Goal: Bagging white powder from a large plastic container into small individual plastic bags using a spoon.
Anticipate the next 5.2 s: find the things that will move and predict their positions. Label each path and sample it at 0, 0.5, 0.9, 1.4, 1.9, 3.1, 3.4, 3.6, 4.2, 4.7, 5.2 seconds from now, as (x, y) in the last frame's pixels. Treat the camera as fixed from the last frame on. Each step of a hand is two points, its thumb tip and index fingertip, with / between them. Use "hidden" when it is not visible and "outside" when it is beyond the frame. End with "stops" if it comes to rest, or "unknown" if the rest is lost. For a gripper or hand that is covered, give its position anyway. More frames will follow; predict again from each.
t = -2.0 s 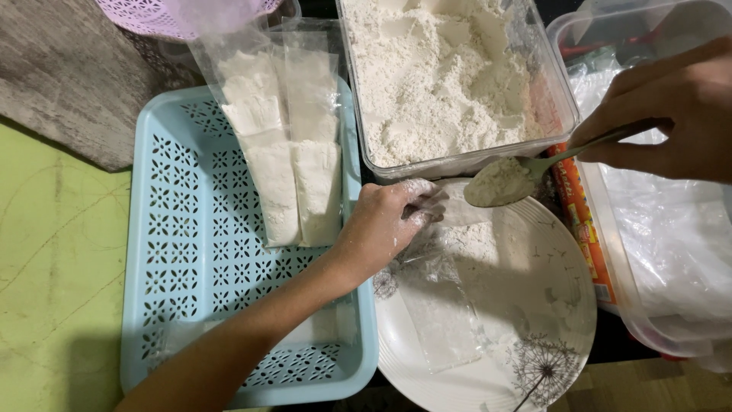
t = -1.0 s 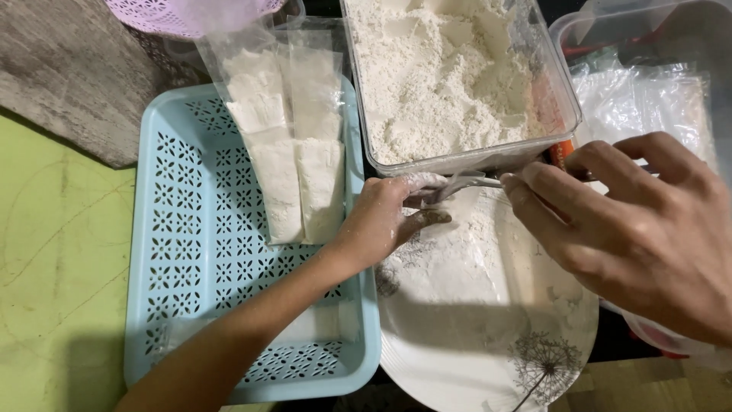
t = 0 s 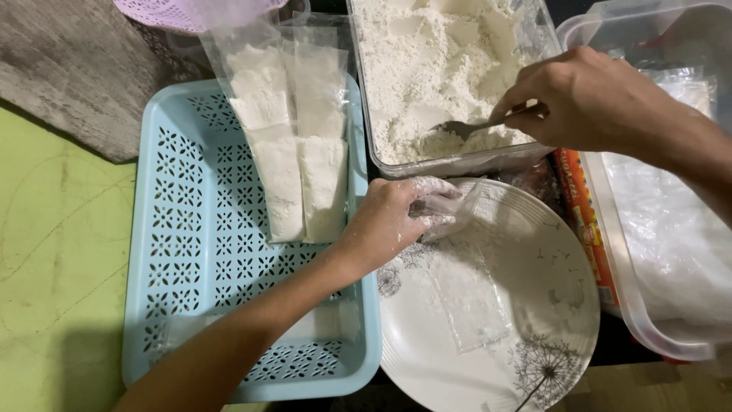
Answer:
metal spoon: (480, 126) (492, 120) (520, 152) (555, 162) (546, 153) (558, 179) (554, 201) (559, 182) (547, 176) (534, 172) (514, 185)
small clear plastic bag: (460, 263) (461, 265) (459, 266) (461, 266) (443, 267) stops
left hand: (431, 215)/(457, 207) (431, 215)/(460, 197) (453, 224)/(436, 213) (462, 227)/(460, 209) (447, 211)/(435, 202) (456, 226)/(461, 175) (439, 216)/(460, 179) (451, 228)/(464, 172) (453, 224)/(455, 166) (462, 234)/(463, 169) (428, 213)/(450, 176)
right hand: (514, 113)/(503, 116) (533, 111)/(524, 109) (552, 152)/(550, 134) (583, 161)/(577, 143) (579, 157)/(573, 141) (585, 175)/(578, 164) (580, 192)/(574, 184) (586, 177)/(578, 166) (575, 172)/(566, 161) (567, 169)/(563, 155) (570, 182)/(552, 174)

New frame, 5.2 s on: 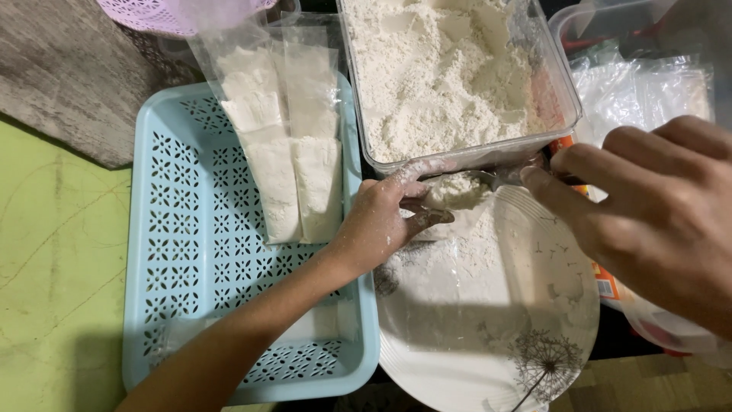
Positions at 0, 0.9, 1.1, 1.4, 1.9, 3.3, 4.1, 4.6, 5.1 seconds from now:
metal spoon: (503, 179) (503, 148) (484, 116) (481, 61) (469, 123) (540, 153) (543, 165) stops
left hand: (420, 209)/(441, 171) (430, 217)/(441, 178) (445, 214)/(436, 184) (442, 211)/(440, 174) (447, 211)/(447, 193) (452, 220)/(440, 176) (458, 231)/(448, 178) (451, 220)/(446, 178) (439, 210)/(447, 179)
right hand: (559, 174)/(540, 166) (554, 143)/(541, 129) (516, 102)/(513, 98) (514, 47)/(504, 51) (503, 111)/(492, 115) (574, 151)/(558, 136) (572, 164)/(554, 153) (575, 156)/(554, 145) (570, 159)/(555, 147)

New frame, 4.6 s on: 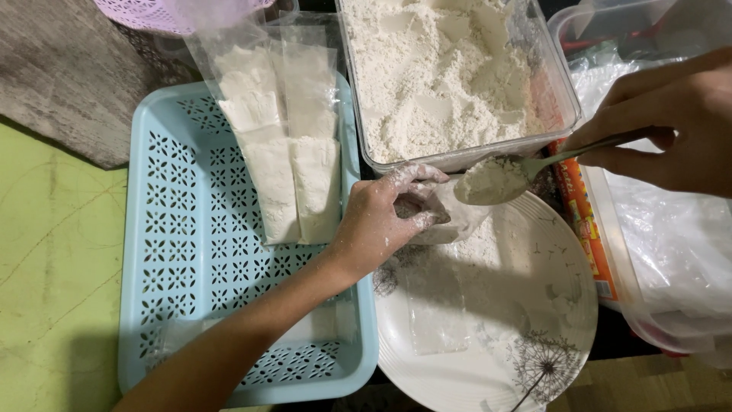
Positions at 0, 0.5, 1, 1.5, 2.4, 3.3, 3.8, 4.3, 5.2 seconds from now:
metal spoon: (546, 162) (545, 162) (537, 179) (516, 179) (487, 170) (440, 129) (473, 129) (518, 148) (549, 166)
left hand: (450, 221)/(446, 179) (439, 211)/(447, 180) (448, 215)/(446, 181) (455, 226)/(447, 180) (445, 229)/(447, 187) (449, 226)/(444, 188) (446, 223)/(445, 190) (451, 230)/(435, 189) (449, 225)/(443, 182)
right hand: (575, 158)/(555, 146) (570, 160)/(555, 148) (568, 168)/(551, 160) (562, 190)/(546, 167) (586, 184)/(555, 159) (468, 119)/(457, 119) (507, 120)/(498, 116) (552, 151)/(549, 131) (576, 165)/(569, 153)

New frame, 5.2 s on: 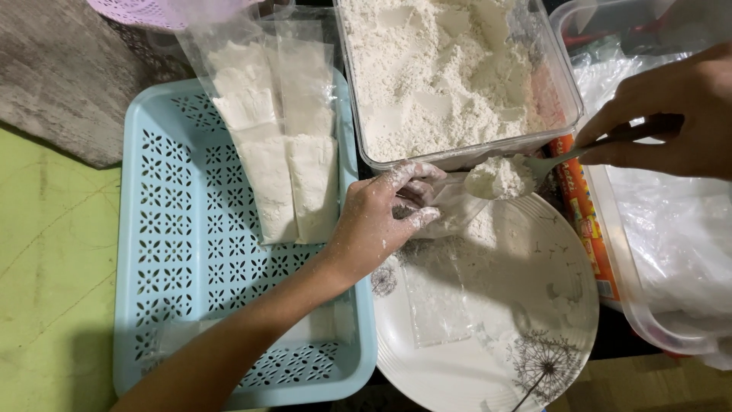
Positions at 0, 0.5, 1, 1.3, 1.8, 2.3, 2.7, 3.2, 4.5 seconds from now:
metal spoon: (551, 162) (556, 160) (560, 156) (562, 155) (566, 166) (563, 176) (543, 182) (510, 182) (459, 179)
left hand: (449, 223)/(443, 179) (435, 207)/(444, 173) (436, 206)/(441, 166) (437, 204)/(435, 195) (428, 199)/(419, 199) (436, 209)/(420, 204) (440, 210)/(431, 203) (432, 210)/(439, 194) (428, 204)/(419, 186)
right hand: (579, 162)/(571, 150) (580, 159)/(575, 147) (587, 157)/(578, 139) (587, 157)/(579, 140) (594, 164)/(585, 152) (589, 173)/(581, 161) (566, 179)/(558, 166) (541, 188)/(540, 177) (481, 199)/(464, 170)

